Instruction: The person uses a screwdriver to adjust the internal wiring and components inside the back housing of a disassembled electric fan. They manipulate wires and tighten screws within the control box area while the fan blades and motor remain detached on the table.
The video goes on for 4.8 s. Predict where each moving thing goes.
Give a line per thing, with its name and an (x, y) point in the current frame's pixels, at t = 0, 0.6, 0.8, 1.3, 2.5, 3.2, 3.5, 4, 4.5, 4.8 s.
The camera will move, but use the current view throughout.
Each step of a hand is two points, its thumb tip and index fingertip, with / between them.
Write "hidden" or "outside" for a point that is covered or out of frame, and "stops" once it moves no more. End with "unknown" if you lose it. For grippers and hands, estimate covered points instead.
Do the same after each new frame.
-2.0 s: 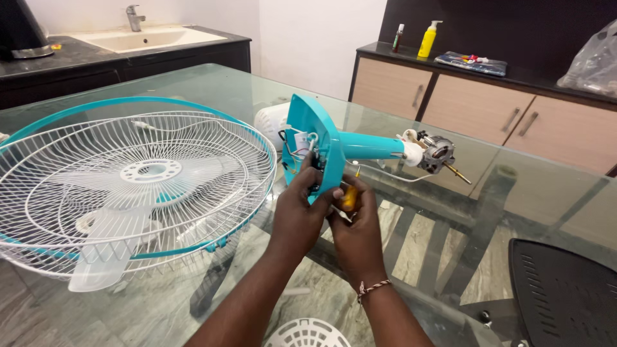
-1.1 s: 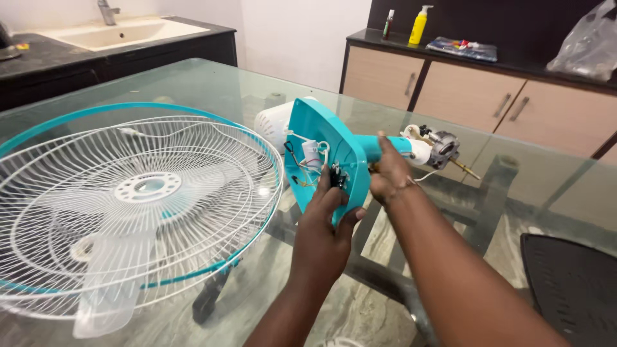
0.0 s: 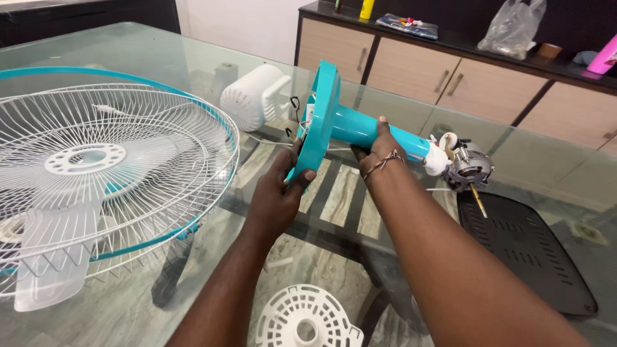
teal fan base with neck and motor: (337, 123) (325, 133) (319, 135) (319, 143) (339, 151) (332, 154) stops
yellow-handled screwdriver: hidden (397, 142) (333, 155) (239, 197) (248, 157) (250, 157) (246, 155) (246, 154) (256, 146) (253, 144)
black switch block with white buttons: hidden (294, 148) (299, 158) (298, 161) (320, 172) (309, 175) stops
left hand: (312, 173)/(302, 147) (313, 171)/(296, 171) (313, 177)/(298, 171) (270, 162)/(253, 139) (279, 150)/(286, 141) (281, 153)/(285, 145) (276, 150)/(281, 141) (281, 151)/(286, 144) (285, 142)/(287, 143) (282, 137)/(286, 152)
right hand: (384, 116)/(375, 126) (380, 141)/(395, 121) (329, 154)/(338, 117) (247, 202)/(225, 175) (368, 143)/(366, 133) (311, 84)/(301, 85) (317, 93)/(304, 93) stops

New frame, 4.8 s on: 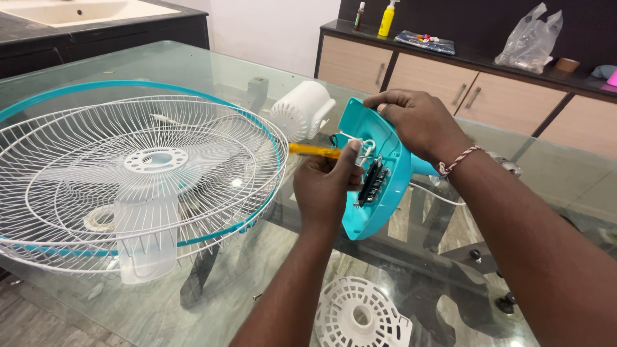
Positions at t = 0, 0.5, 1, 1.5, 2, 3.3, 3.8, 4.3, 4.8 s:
yellow-handled screwdriver: (323, 152) (351, 140) (347, 140) (323, 194) (316, 206) (317, 191) (318, 195) (315, 201) (302, 184)
left hand: (353, 146)/(353, 160) (377, 161)/(363, 157) (365, 155)/(360, 156) (313, 206)/(312, 202) (309, 219)/(304, 209) (335, 200)/(328, 187) (340, 202)/(329, 193) (343, 196)/(328, 205) (321, 190)/(316, 189)

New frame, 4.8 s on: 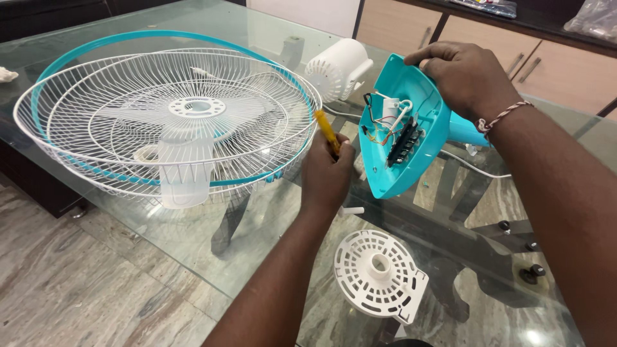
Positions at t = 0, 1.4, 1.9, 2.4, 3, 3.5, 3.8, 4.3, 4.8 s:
teal fan base with neck and motor: (427, 125) (426, 124) (432, 125) (429, 118) (423, 118) (423, 122) (420, 114) (414, 104) (405, 103)
yellow-handled screwdriver: (330, 136) (342, 144) (338, 120) (393, 112) (339, 90) (337, 100) (358, 97) (350, 99) (353, 103)
black switch block with white buttons: (404, 143) (402, 144) (406, 147) (403, 138) (366, 111) (360, 116) (386, 119) (368, 111) (379, 121)
left hand: (348, 143)/(343, 143) (340, 164)/(329, 157) (362, 131)/(343, 137) (405, 130)/(393, 122) (355, 95)/(356, 103) (350, 106)/(350, 118) (373, 110)/(374, 109) (369, 111)/(367, 101) (371, 115)/(369, 107)
right hand: (427, 68)/(413, 64) (430, 66)/(414, 65) (437, 67)/(421, 63) (457, 121)/(453, 110) (434, 130)/(433, 117) (435, 137)/(449, 111) (423, 126)/(417, 113) (404, 146)/(400, 106) (395, 154)/(392, 139)

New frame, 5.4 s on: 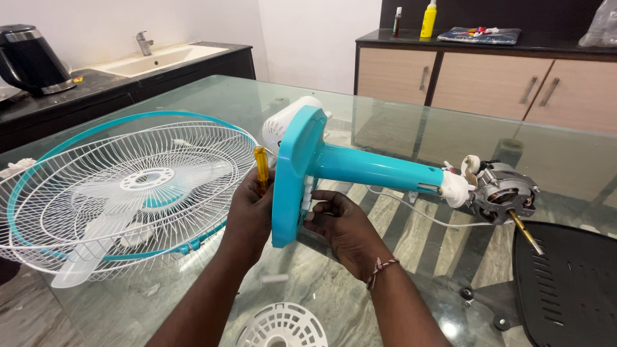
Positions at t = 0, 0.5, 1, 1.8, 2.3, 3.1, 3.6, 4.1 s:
teal fan base with neck and motor: (316, 165) (316, 167) (320, 164) (326, 157) (326, 166) (325, 164) (330, 177) (333, 186)
yellow-handled screwdriver: (262, 169) (253, 176) (275, 194) (285, 168) (290, 159) (273, 188) (251, 205) (237, 201)
black switch block with white buttons: (308, 194) (310, 199) (315, 190) (323, 183) (329, 185) (322, 198) (308, 206) (313, 213)
left hand: (280, 181)/(285, 177) (270, 177)/(282, 181) (294, 192)/(289, 181) (300, 178)/(302, 179) (306, 168)/(306, 176) (290, 194)/(299, 189) (260, 207)/(262, 203) (244, 214)/(239, 195)
right hand: (310, 219)/(313, 197) (319, 195)/(316, 178) (319, 185)/(318, 173) (323, 184)/(326, 164) (331, 184)/(331, 163) (323, 197)/(323, 179) (335, 204)/(334, 194) (335, 209)/(333, 196)

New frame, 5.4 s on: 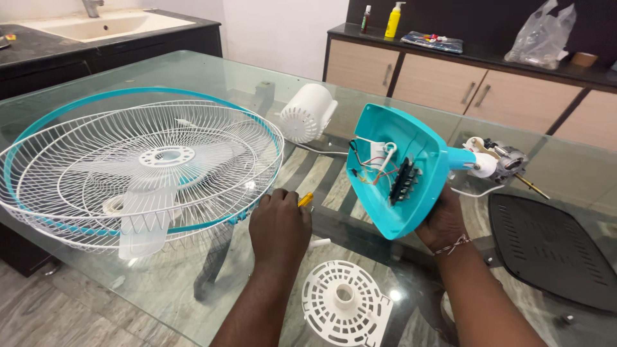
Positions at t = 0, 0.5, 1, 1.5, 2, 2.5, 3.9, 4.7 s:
teal fan base with neck and motor: (416, 166) (435, 183) (430, 187) (427, 186) (428, 187) (425, 187) (434, 188) (435, 187)
yellow-handled screwdriver: (304, 200) (308, 202) (307, 205) (302, 204) (304, 202) hidden (297, 217) (301, 203)
black switch block with white buttons: (404, 181) (427, 204) (427, 207) (427, 205) (427, 204) stops
left hand: (304, 209)/(296, 205) (305, 209)/(302, 203) (303, 212)/(302, 206) (294, 214)/(296, 204) (302, 215)/(300, 216) (314, 206)/(312, 202) (309, 209)/(310, 203) (299, 219)/(302, 214)
right hand: (437, 174)/(416, 165) (460, 202)/(442, 188) (498, 174)/(484, 166) (432, 144)/(431, 133) (430, 139)/(428, 135) (430, 138)/(428, 135) (470, 223)/(459, 206) (473, 223)/(448, 199)

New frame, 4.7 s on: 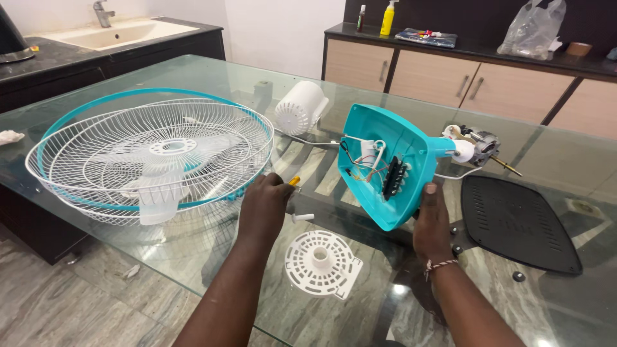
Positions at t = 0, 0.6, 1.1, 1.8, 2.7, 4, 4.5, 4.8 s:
teal fan base with neck and motor: (405, 161) (404, 160) (409, 158) (394, 149) stops
black switch block with white buttons: (394, 177) (393, 178) (396, 173) (390, 169) stops
left hand: (289, 194)/(292, 189) (290, 195)/(288, 193) (379, 153)/(376, 147) (388, 160)/(391, 156) (394, 157)/(397, 150) (398, 156)/(400, 150) stops
right hand: (434, 188)/(418, 173) (428, 186)/(411, 176) (436, 182)/(432, 159) (394, 96)/(385, 103) (407, 94)/(395, 102) (403, 96)/(391, 103) (408, 94)/(393, 104) (409, 94)/(393, 104)

